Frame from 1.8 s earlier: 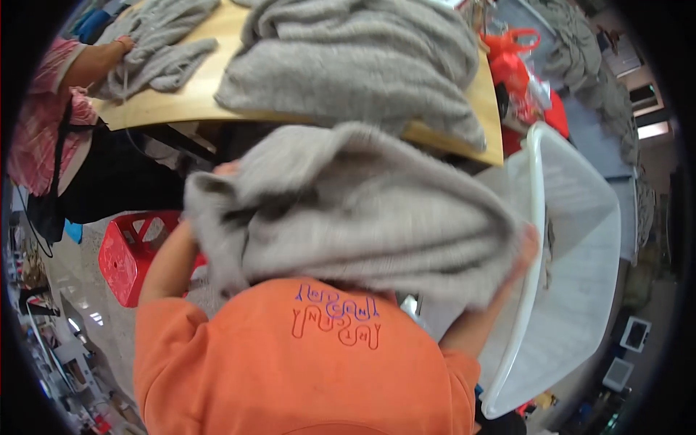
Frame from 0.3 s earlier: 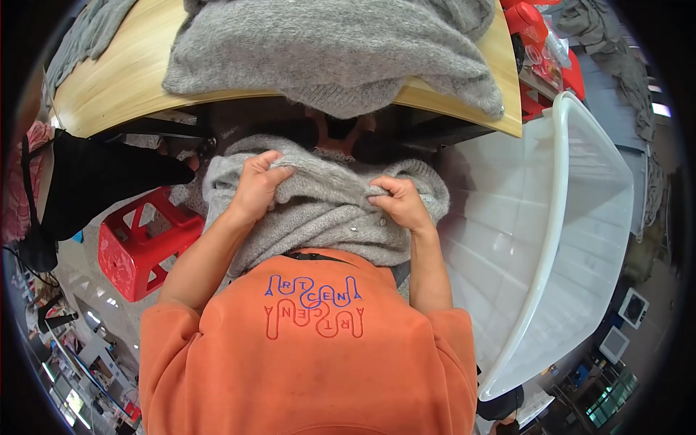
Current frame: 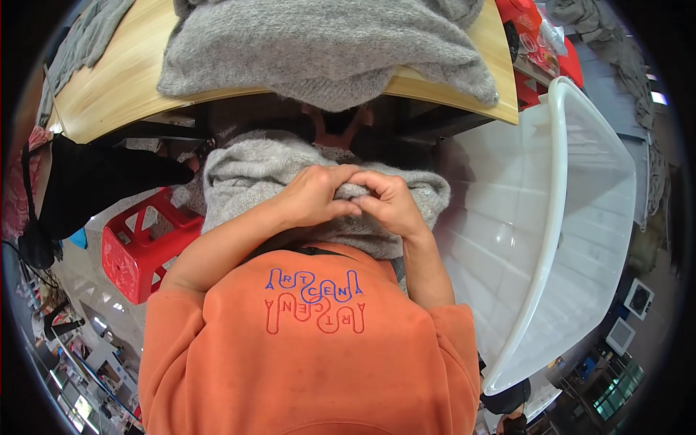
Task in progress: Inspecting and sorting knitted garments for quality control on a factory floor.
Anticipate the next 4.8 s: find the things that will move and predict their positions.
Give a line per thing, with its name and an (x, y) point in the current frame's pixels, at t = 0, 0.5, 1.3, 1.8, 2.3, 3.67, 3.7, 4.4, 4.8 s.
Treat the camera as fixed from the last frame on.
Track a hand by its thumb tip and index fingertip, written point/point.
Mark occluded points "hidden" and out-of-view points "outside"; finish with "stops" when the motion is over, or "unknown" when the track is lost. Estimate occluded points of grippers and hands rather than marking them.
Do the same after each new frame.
grey knitted cardigan: (304, 179) (331, 202) (330, 208) (342, 205) (340, 203) (300, 187) (300, 187) (289, 184) (292, 186)
left hand: (353, 202)/(356, 173) (331, 192)/(329, 189) (329, 199)/(328, 193) (343, 189)/(344, 189) (340, 179)/(343, 176) (333, 194)/(343, 189) (332, 193)/(343, 188) (335, 184)/(342, 177) (360, 198)/(360, 190)
right hand: (356, 200)/(347, 184) (348, 194)/(345, 186) (343, 197)/(349, 197) (403, 186)/(414, 191) (412, 214)/(409, 205) (356, 201)/(350, 189) (354, 200)/(349, 189) (360, 190)/(356, 181) (395, 196)/(393, 183)

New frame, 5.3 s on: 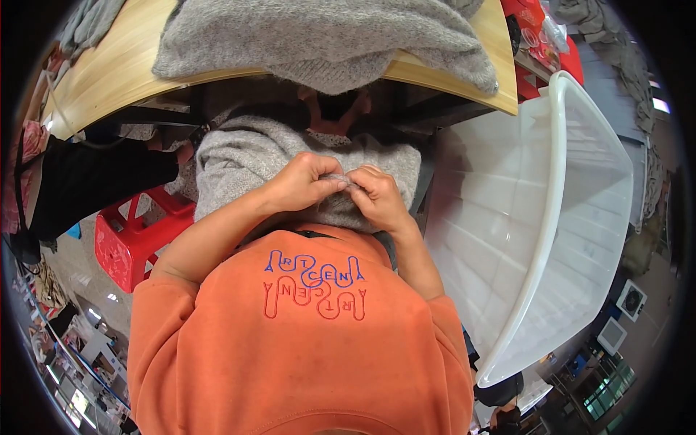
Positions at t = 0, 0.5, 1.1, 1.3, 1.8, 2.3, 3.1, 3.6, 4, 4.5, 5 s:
grey knitted cardigan: (294, 169) (290, 172) (295, 171) (317, 184) (313, 184) (312, 177) (283, 165) (277, 162) (276, 162) (281, 161) (310, 187)
left hand: (340, 192)/(336, 189) (332, 187)/(330, 183) (340, 183)/(342, 184) (338, 163)/(340, 162) (322, 137)/(329, 137) (314, 129)/(323, 129) (341, 176)/(345, 179) (328, 178)/(334, 172) (325, 171)/(330, 168) (330, 170)/(333, 165) (322, 173)/(317, 168)
right hand: (351, 193)/(348, 182) (343, 184)/(345, 181) (348, 180)/(351, 179) (365, 184)/(378, 170) (384, 175)/(384, 166) (387, 173)/(396, 153) (358, 195)/(355, 183) (350, 184)/(343, 173) (346, 182)/(337, 170) (345, 177)/(346, 169) (385, 196)/(379, 177)

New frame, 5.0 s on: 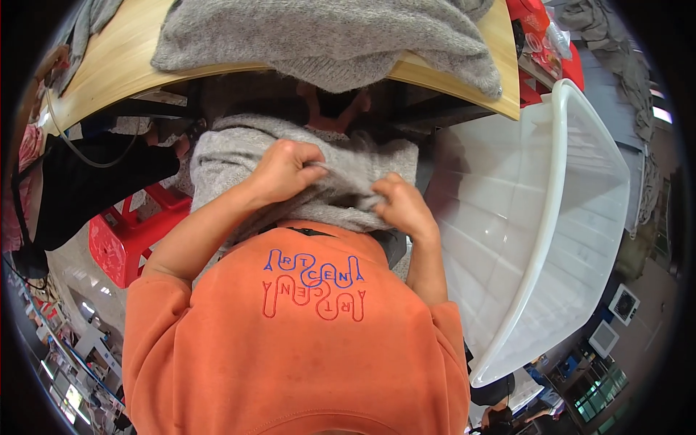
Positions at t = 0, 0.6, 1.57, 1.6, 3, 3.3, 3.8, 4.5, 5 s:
grey knitted cardigan: (310, 185) (291, 165) (303, 178) (303, 178) (298, 178) (299, 178) (275, 167) (274, 162) (273, 159)
left hand: (322, 172)/(317, 166) (329, 182)/(327, 179) (316, 139)/(322, 138) (312, 136)/(318, 135) (272, 120)/(280, 119) (288, 131)/(294, 130) (334, 177)/(337, 180) (325, 185)/(325, 185) (319, 174)/(322, 172)
right hand: (385, 196)/(380, 177) (340, 183)/(342, 182) (364, 167)/(366, 160) (369, 165)/(367, 160) (365, 202)/(367, 174) (382, 190)/(381, 173) (350, 192)/(346, 181) (347, 192)/(336, 185) (343, 179)/(337, 169)

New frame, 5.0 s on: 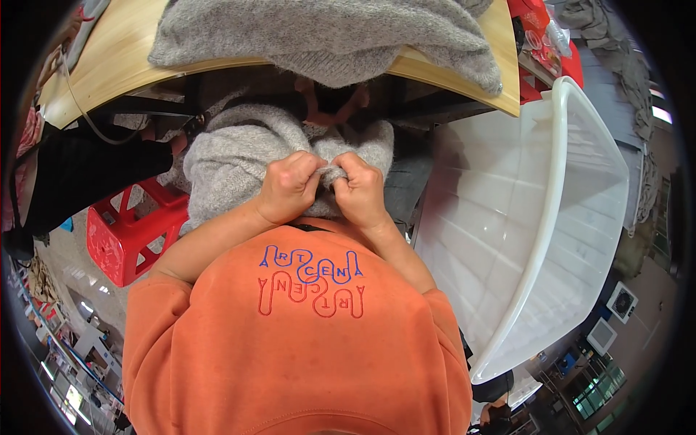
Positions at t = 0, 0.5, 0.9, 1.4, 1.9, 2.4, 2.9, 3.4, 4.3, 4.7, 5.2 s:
grey knitted cardigan: (272, 154) (268, 154) (263, 157) (294, 175) (290, 172) (264, 159) (263, 158) (263, 157) (263, 156) (260, 155) (269, 159)
left hand: (318, 169)/(321, 168) (323, 165)/(322, 162) (313, 169)/(311, 166) (310, 147)/(308, 155) (296, 133)/(297, 130) (330, 169)/(329, 170) (327, 176)/(322, 184) (318, 184)/(318, 182) (311, 161)/(310, 160) (309, 174)/(308, 171) (301, 168)/(307, 140)
right hand: (342, 174)/(336, 164) (354, 166)/(353, 152) (333, 177)/(334, 163) (353, 159)/(363, 158) (359, 175)/(363, 164) (325, 204)/(313, 195) (336, 191)/(330, 185) (331, 190)/(324, 183) (324, 173)/(324, 171) (326, 172)/(323, 164) (274, 234)/(259, 225)

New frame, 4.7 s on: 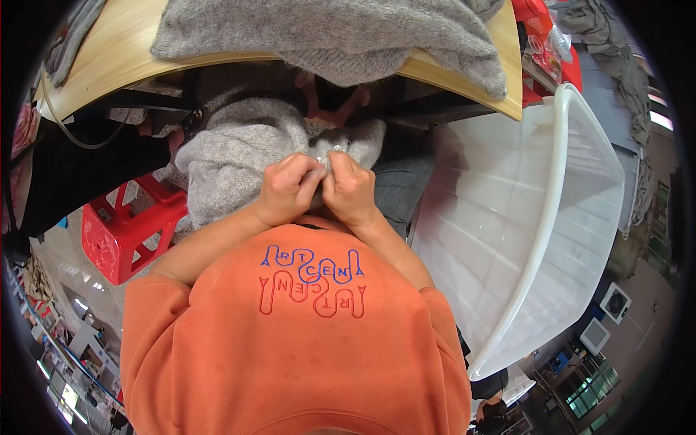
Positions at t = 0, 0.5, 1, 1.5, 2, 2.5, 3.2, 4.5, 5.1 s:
grey knitted cardigan: (266, 152) (276, 156) (280, 156) (282, 171) stops
left hand: (316, 173)/(315, 170) (306, 167)/(312, 138) (314, 154)/(315, 134) (349, 154)/(354, 129) (299, 151)/(303, 138) (311, 163)/(309, 148) (308, 169)/(311, 150) (277, 147)/(285, 135) (278, 147)/(279, 132)
right hand: (332, 171)/(330, 163) (282, 234)/(268, 225) (395, 136)/(388, 127) (390, 167)/(397, 173) (365, 191)/(369, 191) (365, 175)/(365, 154) (354, 162)/(349, 167) (380, 227)/(386, 219) (367, 180)/(365, 162)

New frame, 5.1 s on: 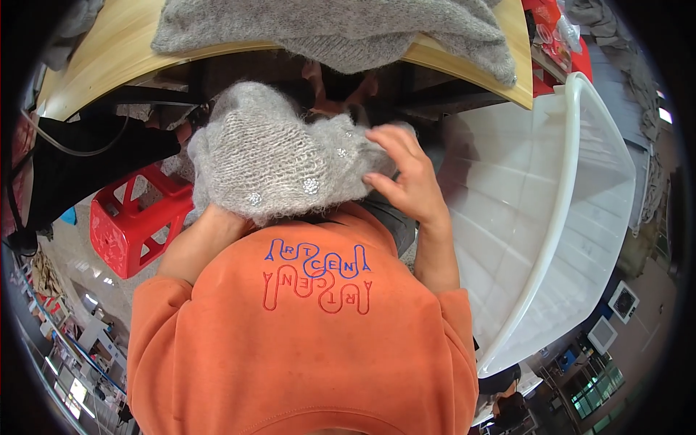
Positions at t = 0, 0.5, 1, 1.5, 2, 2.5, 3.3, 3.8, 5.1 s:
grey knitted cardigan: hidden hidden (492, 16) (492, 16) (492, 16) (492, 16) (492, 16) (492, 16) (474, 53)
left hand: (280, 136)/(282, 121) (266, 139)/(285, 127) (344, 56)/(366, 80) (380, 50)/(400, 79) (323, 129)/(317, 93) (243, 173)/(235, 138) unknown
right hand: (373, 169)/(370, 149) (349, 144)/(343, 144) (350, 160)/(345, 159) (359, 162)/(357, 167) (338, 185)/(324, 151) (351, 175)/(352, 165) (365, 158)/(367, 152) (356, 160)/(358, 152) (425, 152)/(425, 124)

